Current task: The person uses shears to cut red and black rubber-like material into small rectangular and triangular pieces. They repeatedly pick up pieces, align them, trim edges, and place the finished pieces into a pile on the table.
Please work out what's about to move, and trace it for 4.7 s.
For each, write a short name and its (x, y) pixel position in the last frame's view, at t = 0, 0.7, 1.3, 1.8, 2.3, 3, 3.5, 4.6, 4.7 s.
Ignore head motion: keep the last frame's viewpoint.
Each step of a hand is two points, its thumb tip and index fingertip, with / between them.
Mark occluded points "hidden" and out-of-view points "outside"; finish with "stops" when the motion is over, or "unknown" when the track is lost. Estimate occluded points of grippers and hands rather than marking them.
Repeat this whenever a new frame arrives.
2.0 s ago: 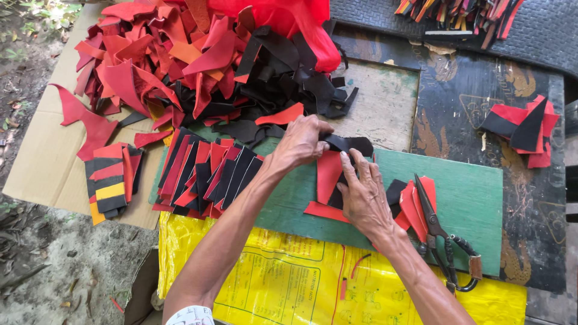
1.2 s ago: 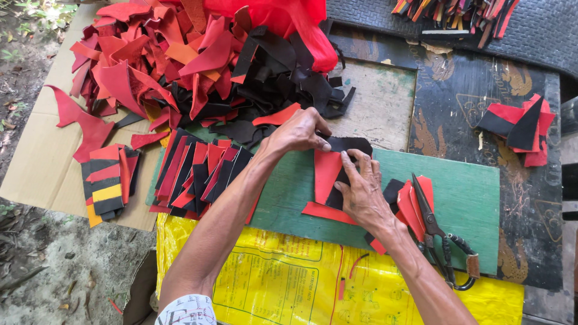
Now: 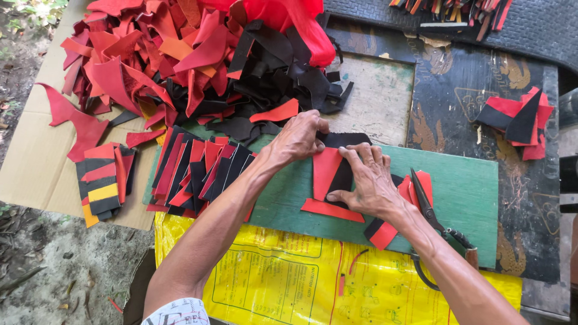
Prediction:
long curved black scrap: (345, 140) (345, 139) (307, 119) (315, 119) (337, 125) (370, 132) (341, 116) (436, 153) (442, 157)
wide red and black panel: (331, 173) (332, 171) (329, 170) (503, 110) (503, 118) (485, 118) stops
tapered red strip: (331, 210) (331, 210) (331, 210) (331, 210) (331, 210) (333, 202) (479, 127) outside outside
left hand: (320, 147)/(324, 131) (320, 145)/(322, 132) (315, 126)/(306, 119) (313, 133)/(308, 125) (332, 137)/(332, 133) (365, 140)/(366, 133) (339, 126)/(338, 115) (428, 165)/(427, 157) (433, 171)/(433, 162)
right hand: (329, 200)/(342, 149) (328, 198)/(338, 157) (340, 178)/(346, 138) (538, 115)/(546, 109) (552, 122)/(565, 113) (348, 212)/(348, 199) (474, 148)/(480, 142) (446, 156)/(444, 146) (450, 156)/(468, 146)

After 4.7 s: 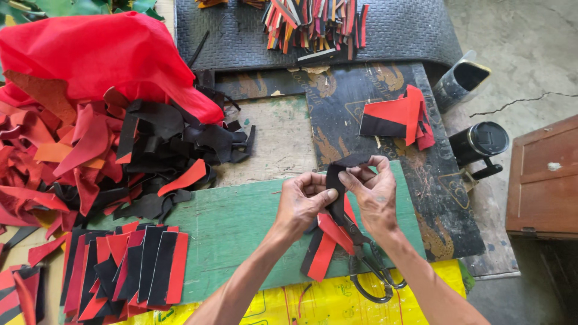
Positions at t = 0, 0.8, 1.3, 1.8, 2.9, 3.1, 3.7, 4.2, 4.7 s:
long curved black scrap: (335, 179) (391, 126) (390, 124) (352, 152) stops
red and black trapezoid panel: hidden hidden hidden hidden hidden (100, 290) (191, 240) (242, 246) (242, 246)
red and black rectangular panel: (169, 266) (169, 266) (169, 266) (169, 266) (146, 269) (28, 269) (46, 302) (149, 279) (168, 273)
left hand: (336, 192)/(334, 183) (305, 205)/(302, 190) (265, 232)/(263, 217) (181, 272)/(180, 261) (129, 262)/(121, 252) outside outside (126, 263)/(124, 246) (154, 263)/(143, 242)
right hand: (342, 175)/(354, 162) (405, 127)/(408, 117) (402, 126)/(407, 121) (381, 188)/(380, 180) (256, 269)/(253, 261) (228, 268)/(223, 256) (210, 238)/(219, 218) (280, 269)/(283, 238) (254, 260)/(247, 200)

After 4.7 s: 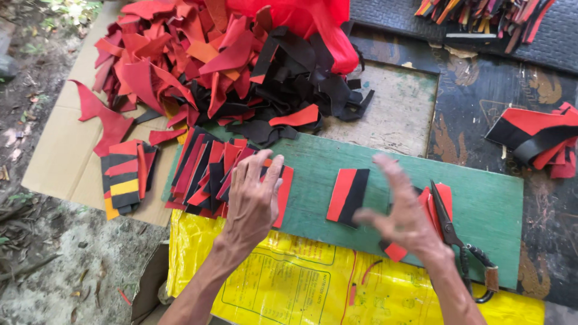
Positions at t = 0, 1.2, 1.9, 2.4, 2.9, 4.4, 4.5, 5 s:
large metal shears: (451, 235) (451, 235) (458, 246) (409, 274) (385, 267) (386, 260) (387, 260) (392, 254)
red and black trapezoid panel: (348, 196) (349, 198) (341, 197) (339, 189) (349, 195) (353, 198) (353, 198) (360, 208)
left hand: (278, 180)/(280, 158) (365, 228)/(362, 201) (359, 215)/(350, 191) (363, 206)/(351, 181) (373, 214)/(360, 188) (378, 217)/(364, 190) (378, 217)/(364, 190) (382, 229)/(370, 200)
right hand: (358, 216)/(377, 158) (379, 222)/(374, 208) (464, 285)/(479, 260) (391, 301)/(392, 299) (364, 287)/(363, 282) (371, 283)/(371, 288) (370, 282)/(370, 289) (371, 278)/(372, 283)

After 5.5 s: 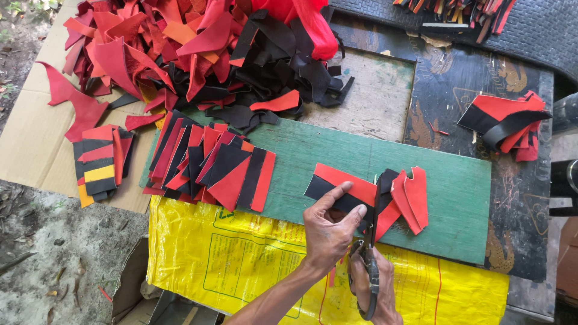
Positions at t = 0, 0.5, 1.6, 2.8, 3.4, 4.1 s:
large metal shears: (370, 233) (370, 236) (402, 200) (371, 228) stops
red and black trapezoid panel: (340, 190) (343, 191) (345, 202) (341, 182) stops
left hand: (363, 209)/(352, 184) (366, 210)/(355, 185) (355, 228)/(353, 202) (360, 195)/(347, 169) (360, 197)/(347, 169) (362, 199)/(349, 172)
right hand: (355, 255)/(354, 263) (355, 251)/(352, 266) (372, 217)/(374, 232) (354, 256)/(351, 254) (351, 254)/(352, 260) (351, 252)/(354, 260)

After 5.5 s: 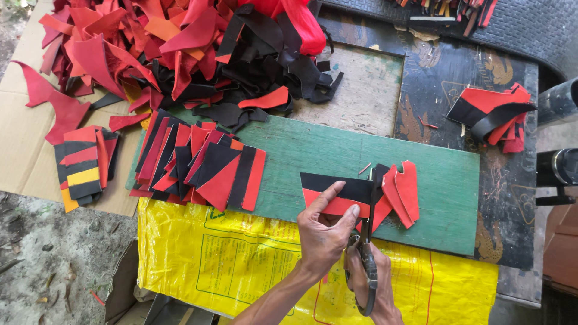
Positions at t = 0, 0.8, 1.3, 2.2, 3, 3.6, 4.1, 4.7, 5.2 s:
large metal shears: (366, 230) (389, 221) (432, 198) (439, 197) stops
red and black trapezoid panel: (337, 194) (324, 184) (324, 173) (324, 176) (329, 174) stops
left hand: (356, 209)/(344, 183) (339, 200)/(333, 180) (301, 186)/(299, 169) (321, 162)/(314, 151) (321, 160)/(316, 146) (301, 164)/(298, 152) (324, 203)/(315, 151) (323, 199)/(324, 147) (311, 187)/(323, 147)
right hand: (350, 249)/(351, 262) (370, 242)/(370, 256) (426, 227)/(453, 210) (372, 167)/(374, 165) (391, 167)/(391, 165) (380, 175)/(379, 170) (370, 182)/(372, 174) (363, 211)/(365, 204) (341, 210)/(339, 193)

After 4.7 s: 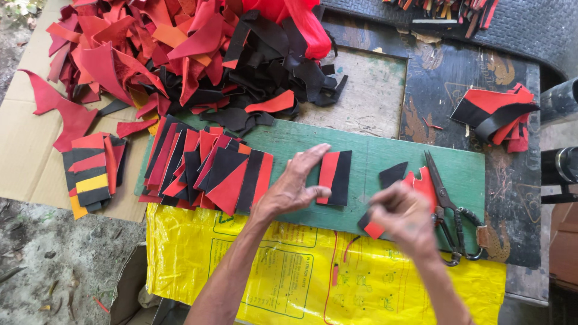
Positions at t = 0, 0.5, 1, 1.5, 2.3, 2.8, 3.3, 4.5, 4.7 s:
red and black trapezoid panel: (334, 178) (336, 176) (335, 175) (337, 166) (344, 162) (337, 155) stops
curved red scrap: (273, 104) (273, 104) (273, 104) (273, 104) (273, 104) (273, 104) (273, 104) (277, 108) (302, 86)
left hand: (330, 198)/(329, 146) (317, 186)/(328, 147) (312, 183)/(327, 144) (317, 172)/(313, 135) (323, 175)/(331, 141) (309, 156)/(310, 141) (288, 207)/(294, 194) (310, 188)/(309, 161) (298, 108)/(290, 84)
right hand: (369, 209)/(372, 203) (347, 208)/(345, 192) (342, 207)/(341, 182) (343, 198)/(341, 172) (355, 185)/(351, 165) (417, 188)/(414, 179) (411, 173)/(419, 160) (298, 104)/(301, 96) (314, 89)/(312, 80)

